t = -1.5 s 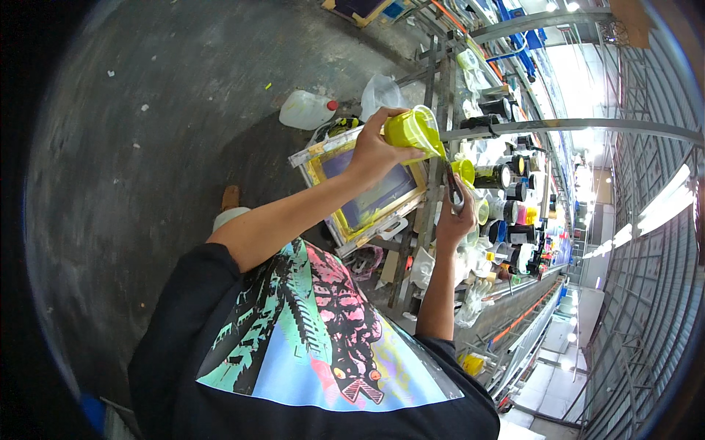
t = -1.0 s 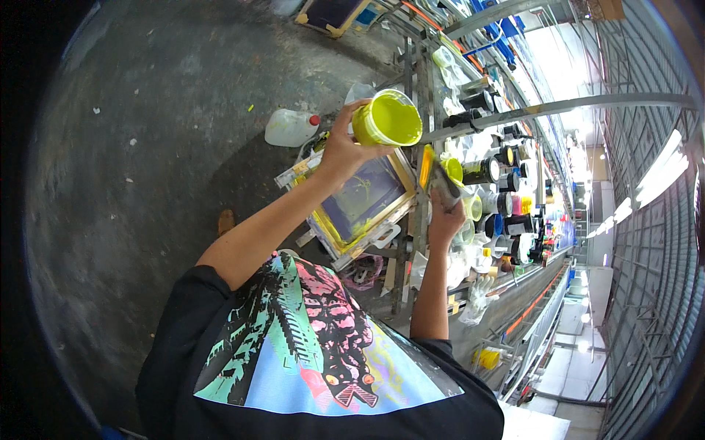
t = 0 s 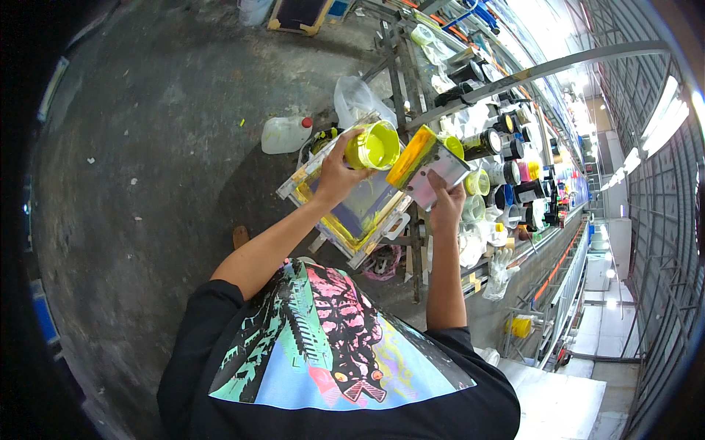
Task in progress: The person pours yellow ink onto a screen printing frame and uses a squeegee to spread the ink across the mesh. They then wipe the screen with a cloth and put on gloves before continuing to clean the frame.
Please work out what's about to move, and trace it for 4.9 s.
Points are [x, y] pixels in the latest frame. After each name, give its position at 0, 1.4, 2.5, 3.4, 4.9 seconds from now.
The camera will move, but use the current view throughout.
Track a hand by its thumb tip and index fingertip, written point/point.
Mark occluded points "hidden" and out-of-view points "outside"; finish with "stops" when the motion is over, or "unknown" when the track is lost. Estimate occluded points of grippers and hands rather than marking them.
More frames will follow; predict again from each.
plastic cup of yellow ink: [373, 146] [228, 132] [236, 124] [248, 122] [375, 194]
metal-handled squeegee with yellow blade: [427, 168] [377, 145] [311, 188] [372, 235] [409, 200]
left hand: [375, 173]/[365, 132] [230, 156]/[211, 132] [237, 148]/[219, 122] [245, 148]/[228, 120] [373, 206]/[362, 183]
right hand: [432, 176]/[439, 168] [382, 150]/[382, 140] [320, 191]/[309, 187] [374, 248]/[363, 246] [413, 225]/[420, 203]

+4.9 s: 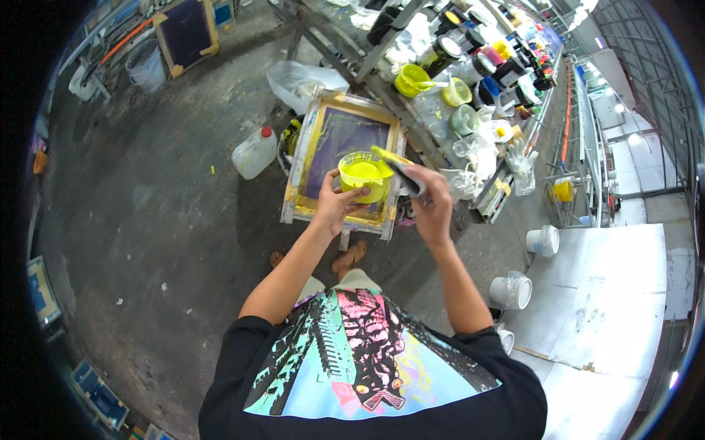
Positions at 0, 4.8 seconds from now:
plastic cup of yellow ink: [365, 176] [437, 109]
metal-handled squeegee with yellow blade: [399, 172] [501, 203]
left hand: [369, 191]/[346, 171] [539, 131]/[542, 130]

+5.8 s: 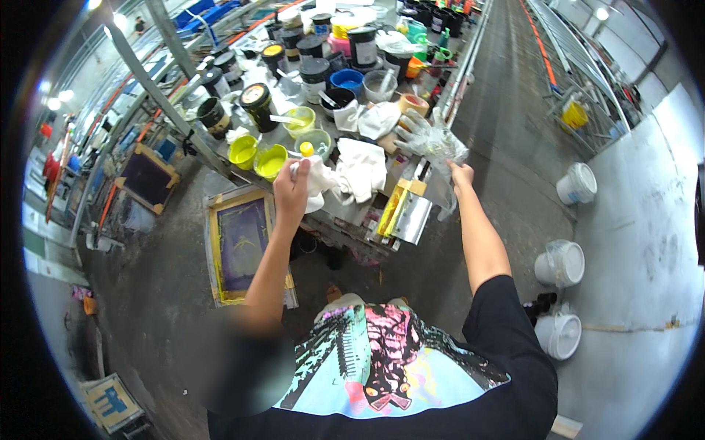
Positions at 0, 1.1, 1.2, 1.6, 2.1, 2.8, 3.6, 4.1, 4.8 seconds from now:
small crumpled white rag: [318, 181] [232, 416] [224, 428] outside [164, 394] [114, 317] [120, 226] [146, 172] [182, 87]
left hand: [317, 158]/[314, 167] [230, 400]/[223, 398] [223, 412]/[220, 412] [212, 435]/[211, 435] [167, 388]/[165, 390] [121, 316]/[121, 313] [117, 214]/[128, 216] [158, 160]/[167, 170] [200, 88]/[206, 78]
right hand: [459, 158]/[465, 162] [227, 394]/[215, 392] [223, 406]/[214, 404] [208, 434]/[204, 434] [122, 373]/[123, 384] [100, 272]/[95, 281] [150, 259]/[150, 250] [191, 335]/[208, 332] [142, 265]/[152, 270]

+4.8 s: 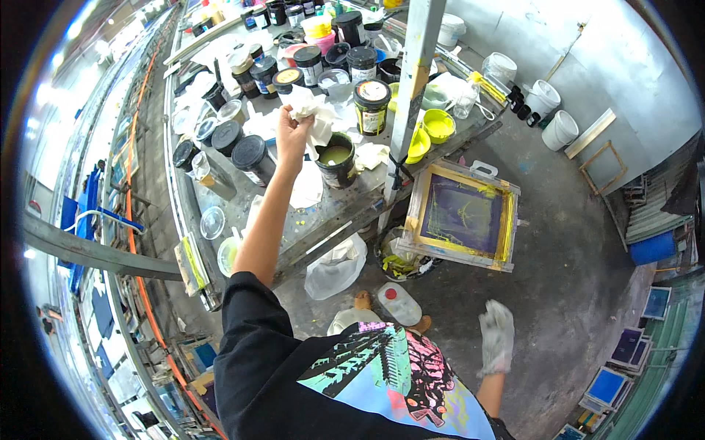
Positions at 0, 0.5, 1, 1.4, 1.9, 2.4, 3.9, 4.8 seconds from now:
small crumpled white rag: [312, 114] [325, 156] hidden hidden hidden hidden hidden hidden
left hand: [312, 115]/[303, 103] [315, 278]/[307, 269] [310, 365]/[304, 364] [324, 363]/[317, 363] [327, 372]/[323, 373] [327, 369]/[325, 369] [329, 365]/[327, 365] [321, 358]/[320, 357]
right hand: [496, 317]/[498, 305] [346, 144]/[334, 131] [348, 145]/[343, 143] [354, 141]/[364, 140] [357, 139]/[367, 134] [360, 140]/[371, 134] [359, 131]/[357, 132] [361, 134]/[359, 133]

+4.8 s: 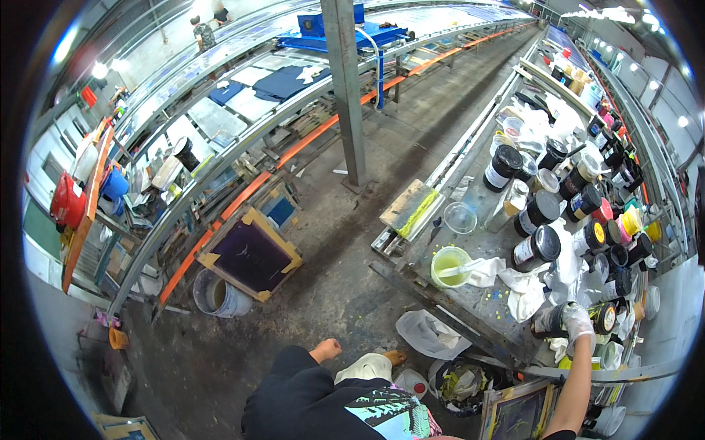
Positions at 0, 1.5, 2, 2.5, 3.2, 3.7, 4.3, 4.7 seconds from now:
small crumpled white rag: hidden hidden hidden hidden [568, 315] [573, 315] [579, 327] [587, 323]
right hand: [567, 316]/[566, 312] [569, 310]/[569, 309] [560, 313]/[559, 310] [563, 309]/[562, 305] [572, 314]/[572, 310] [576, 311]/[581, 305] [580, 316]/[580, 313] [585, 315]/[587, 307]

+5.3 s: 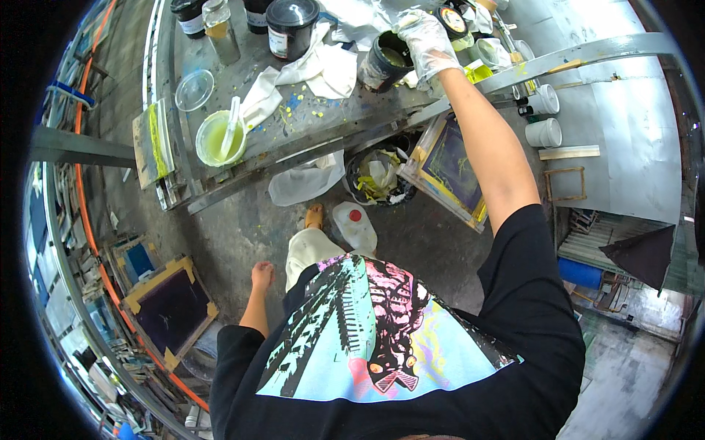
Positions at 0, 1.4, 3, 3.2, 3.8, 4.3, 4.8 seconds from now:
small crumpled white rag: [405, 31] [470, 115] [487, 184] [478, 179] [463, 171] [464, 154] [459, 147]
left hand: [271, 266]/[270, 264] [287, 241]/[286, 239] [501, 251]/[503, 248] [483, 243]/[483, 232] [391, 204]/[377, 199] [395, 157]/[386, 161] [391, 159]/[383, 164]
right hand: [412, 34]/[404, 27] [481, 104]/[458, 88] [509, 205]/[510, 190] [488, 190]/[492, 182] [463, 175]/[468, 158] [464, 161]/[467, 145] [464, 157]/[464, 146]

